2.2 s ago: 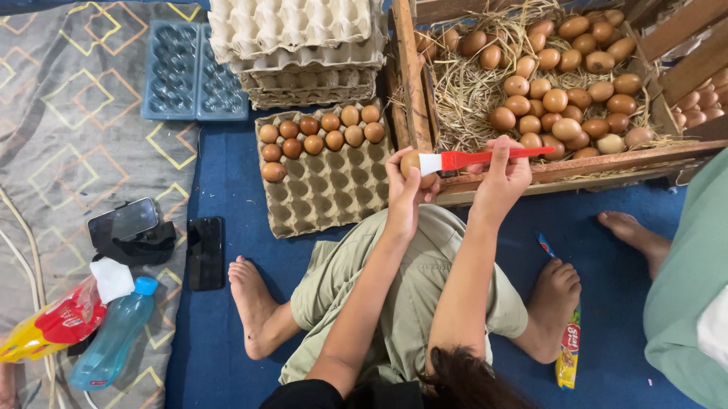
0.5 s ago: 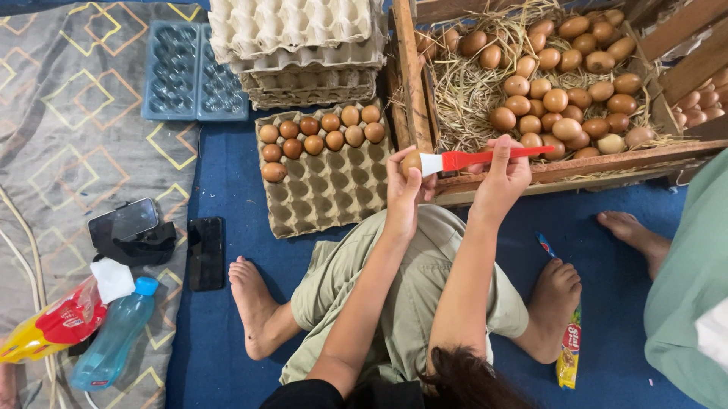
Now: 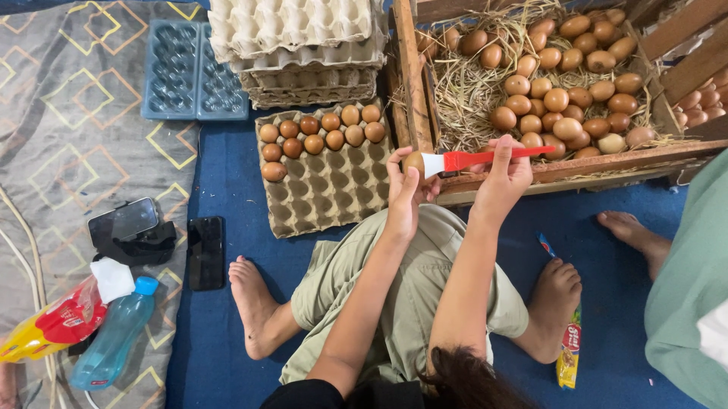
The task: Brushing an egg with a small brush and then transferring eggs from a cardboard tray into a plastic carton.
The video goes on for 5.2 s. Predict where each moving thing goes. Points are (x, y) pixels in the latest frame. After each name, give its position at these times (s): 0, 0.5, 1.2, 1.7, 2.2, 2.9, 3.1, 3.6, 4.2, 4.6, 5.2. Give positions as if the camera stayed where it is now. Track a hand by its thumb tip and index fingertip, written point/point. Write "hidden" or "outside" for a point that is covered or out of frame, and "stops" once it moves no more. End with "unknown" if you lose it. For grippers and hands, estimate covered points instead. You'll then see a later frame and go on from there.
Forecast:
brown egg: (416, 168) (419, 172) (419, 170) (418, 168) (420, 169) (420, 169) (422, 168) (421, 169) (423, 173) stops
left hand: (408, 166)/(409, 148) (408, 167)/(422, 150) (420, 170)/(419, 146) (391, 167)/(419, 147) (394, 167)/(408, 152) (420, 168)/(424, 145) (403, 167)/(425, 140) (410, 167)/(423, 146) (412, 165)/(426, 148) (413, 166)/(432, 151) (401, 165)/(421, 154)

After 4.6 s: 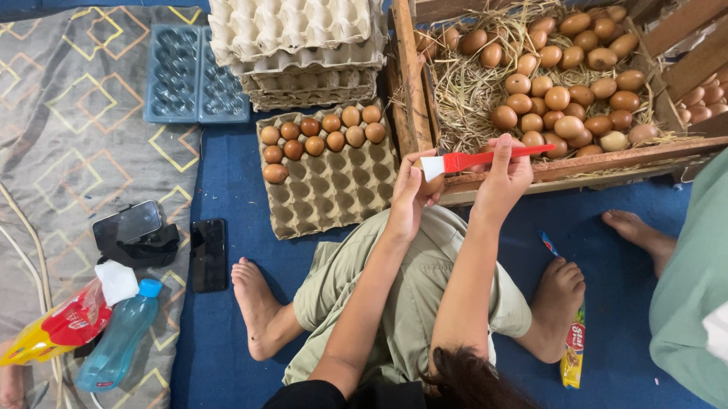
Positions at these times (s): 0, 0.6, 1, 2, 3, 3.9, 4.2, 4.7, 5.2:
brown egg: (428, 178) (427, 176) (427, 173) (423, 172) stops
left hand: (413, 166)/(432, 151) (402, 165)/(421, 153) (409, 163)/(430, 142) (412, 166)/(421, 152) (411, 170)/(409, 153) (409, 165)/(413, 139) (400, 162)/(416, 147) (416, 164)/(423, 145) (417, 165)/(423, 146)

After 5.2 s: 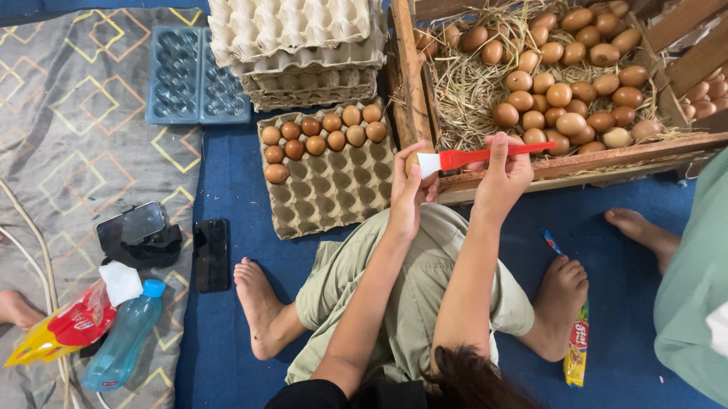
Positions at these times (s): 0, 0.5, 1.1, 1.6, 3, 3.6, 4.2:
left hand: (415, 164)/(421, 144) (405, 162)/(420, 147) (400, 165)/(425, 146) (406, 166)/(419, 149) (387, 166)/(409, 149) (398, 167)/(414, 140) (414, 165)/(414, 138)

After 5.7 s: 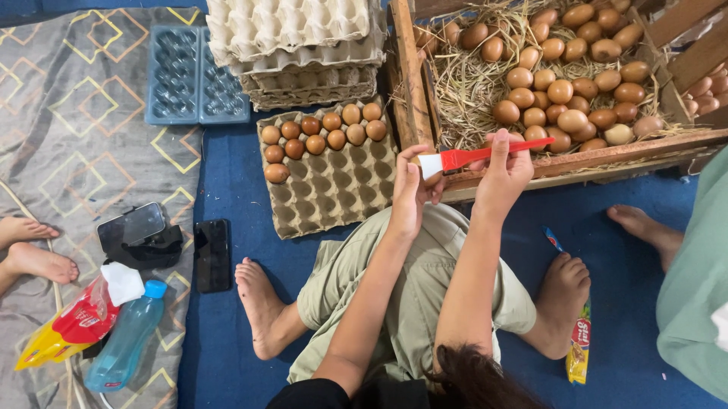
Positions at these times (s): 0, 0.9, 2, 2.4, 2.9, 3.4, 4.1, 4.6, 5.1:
left hand: (409, 161)/(423, 145) (413, 166)/(432, 148) (394, 163)/(417, 148) (407, 164)/(418, 145) (409, 164)/(415, 151) (407, 162)/(428, 147) (416, 164)/(425, 148) (404, 165)/(416, 151) (398, 167)/(411, 146)

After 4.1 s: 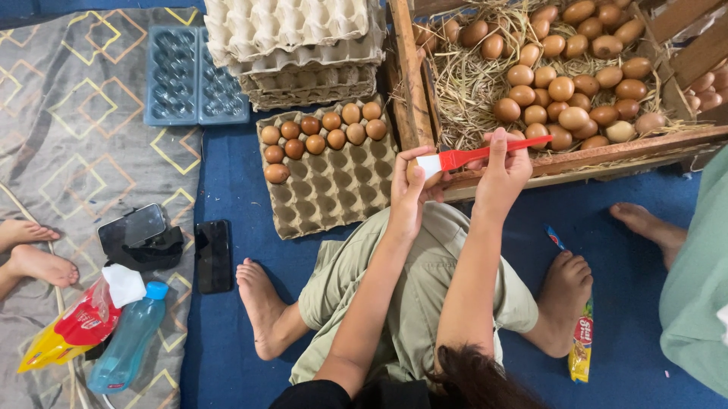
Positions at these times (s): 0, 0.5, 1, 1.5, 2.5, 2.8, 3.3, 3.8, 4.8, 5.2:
left hand: (417, 164)/(426, 148) (404, 166)/(416, 151) (398, 167)/(411, 146) (403, 163)/(422, 144) (412, 165)/(421, 141) (396, 162)/(420, 148) (406, 164)/(426, 145) (400, 165)/(426, 141) (397, 167)/(408, 148) (416, 163)/(426, 144)

